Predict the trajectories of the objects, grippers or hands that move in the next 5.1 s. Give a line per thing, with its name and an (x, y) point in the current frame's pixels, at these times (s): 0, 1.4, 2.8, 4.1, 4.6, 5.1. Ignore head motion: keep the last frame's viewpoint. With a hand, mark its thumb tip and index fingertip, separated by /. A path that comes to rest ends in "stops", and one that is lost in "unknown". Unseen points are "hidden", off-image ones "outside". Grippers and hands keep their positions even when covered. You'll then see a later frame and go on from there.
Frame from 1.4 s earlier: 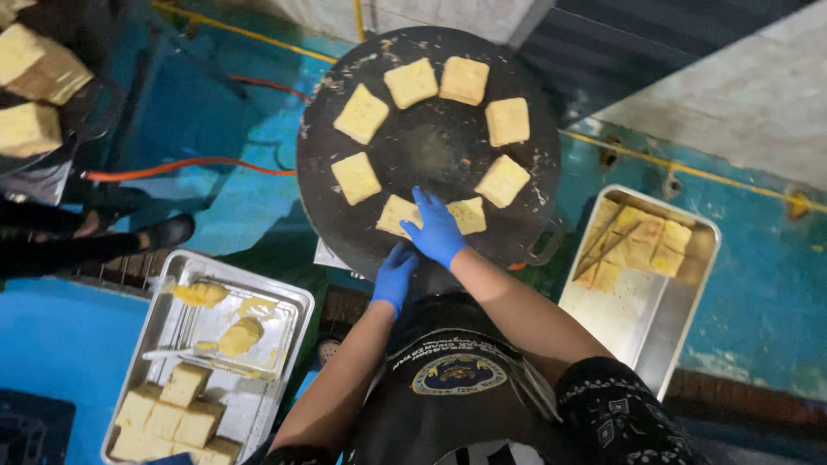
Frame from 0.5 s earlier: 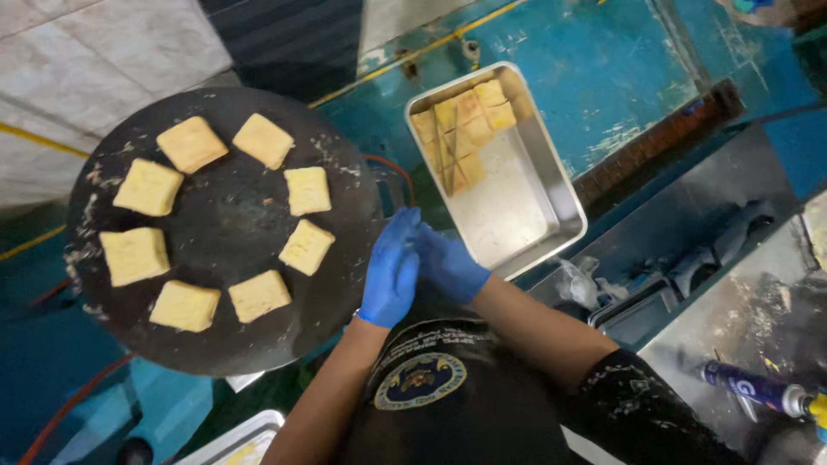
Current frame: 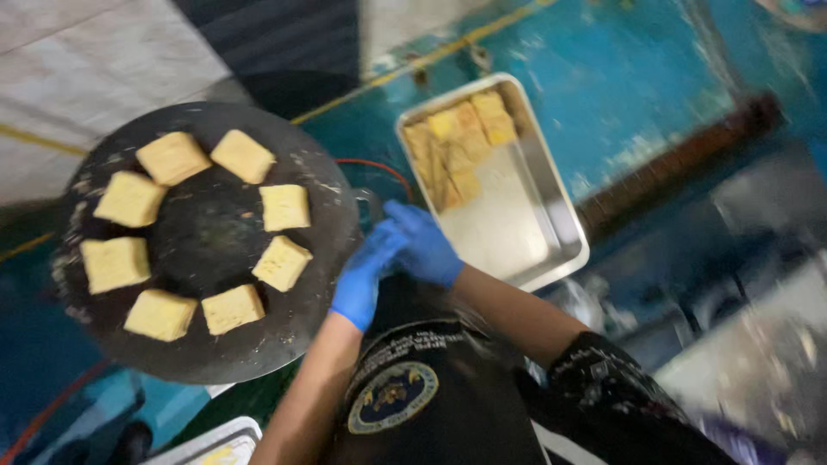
metal tongs: (442, 171) (453, 149) (331, 250) (357, 194) (336, 171) (350, 187)
square bread piece: (282, 262) (282, 262) (277, 244) (284, 253) stops
square bread piece: (284, 207) (284, 207) (284, 207) (288, 192) (272, 171) (290, 199)
left hand: (379, 246)/(395, 238) (345, 345)/(340, 341) (314, 283)/(282, 264) (342, 309)/(342, 300) stops
right hand: (392, 243)/(386, 213) (448, 149)/(439, 158) (361, 270)/(357, 262) (375, 201)/(381, 206) (378, 180)/(356, 160) (406, 179)/(364, 168)

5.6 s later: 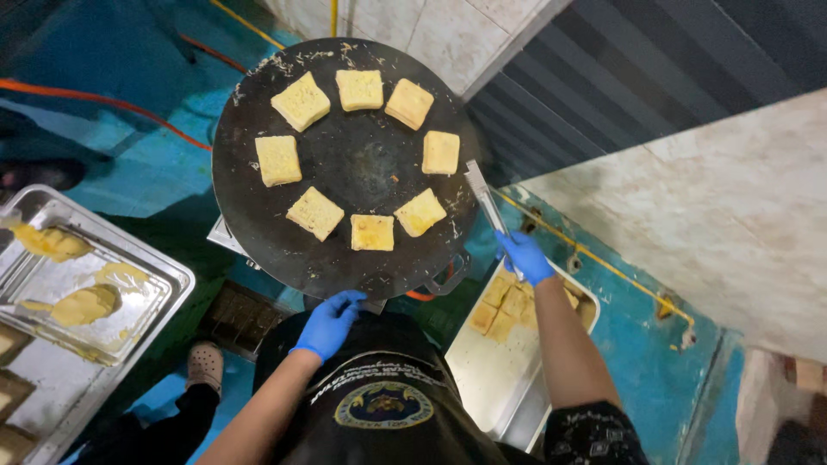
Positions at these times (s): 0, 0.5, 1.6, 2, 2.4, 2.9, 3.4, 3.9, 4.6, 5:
metal tongs: (491, 212) (491, 174) (496, 190) (479, 168) (472, 135) (468, 125) (465, 127) (442, 158) (402, 145) (396, 124)
left hand: (356, 308)/(362, 299) (340, 321)/(343, 309) (355, 310)/(359, 298) (352, 311)/(356, 299) (347, 315)/(350, 302) (346, 316)/(348, 306) (354, 312)/(356, 300) (352, 313)/(355, 302) (346, 316)/(350, 303) (342, 320)/(346, 307)
right hand: (499, 236)/(499, 244) (504, 185)/(505, 193) (503, 229)/(505, 216) (490, 200)/(488, 199) (491, 151)/(491, 161) (482, 137)/(482, 141) (509, 145)/(493, 120) (473, 188)/(476, 158) (420, 173)/(418, 178) (405, 149)/(404, 156)

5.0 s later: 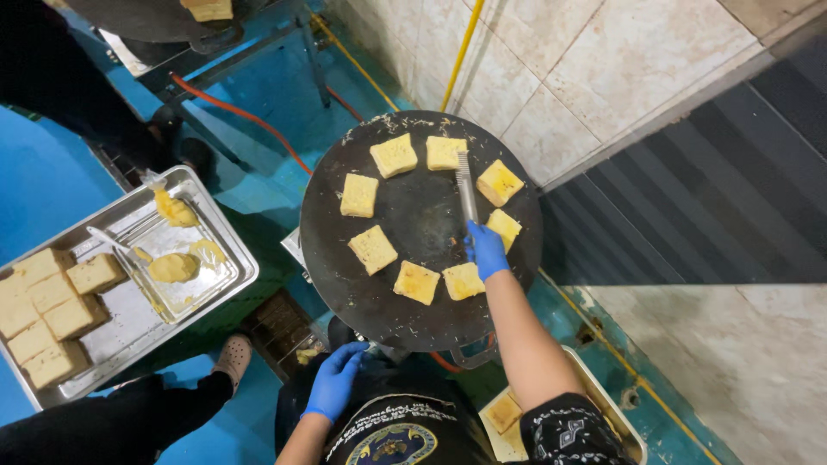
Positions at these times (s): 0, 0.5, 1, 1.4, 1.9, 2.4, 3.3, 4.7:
metal tongs: (468, 196) (457, 194) (459, 201) (442, 169) (438, 187) (428, 192) (430, 212) (404, 211)
right hand: (468, 220)/(466, 226) (472, 232)/(482, 198) (464, 239)/(484, 207) (444, 206)/(451, 178) (443, 224)/(448, 217) (438, 221)/(434, 220) (440, 247)/(445, 234) (433, 226)/(437, 234)

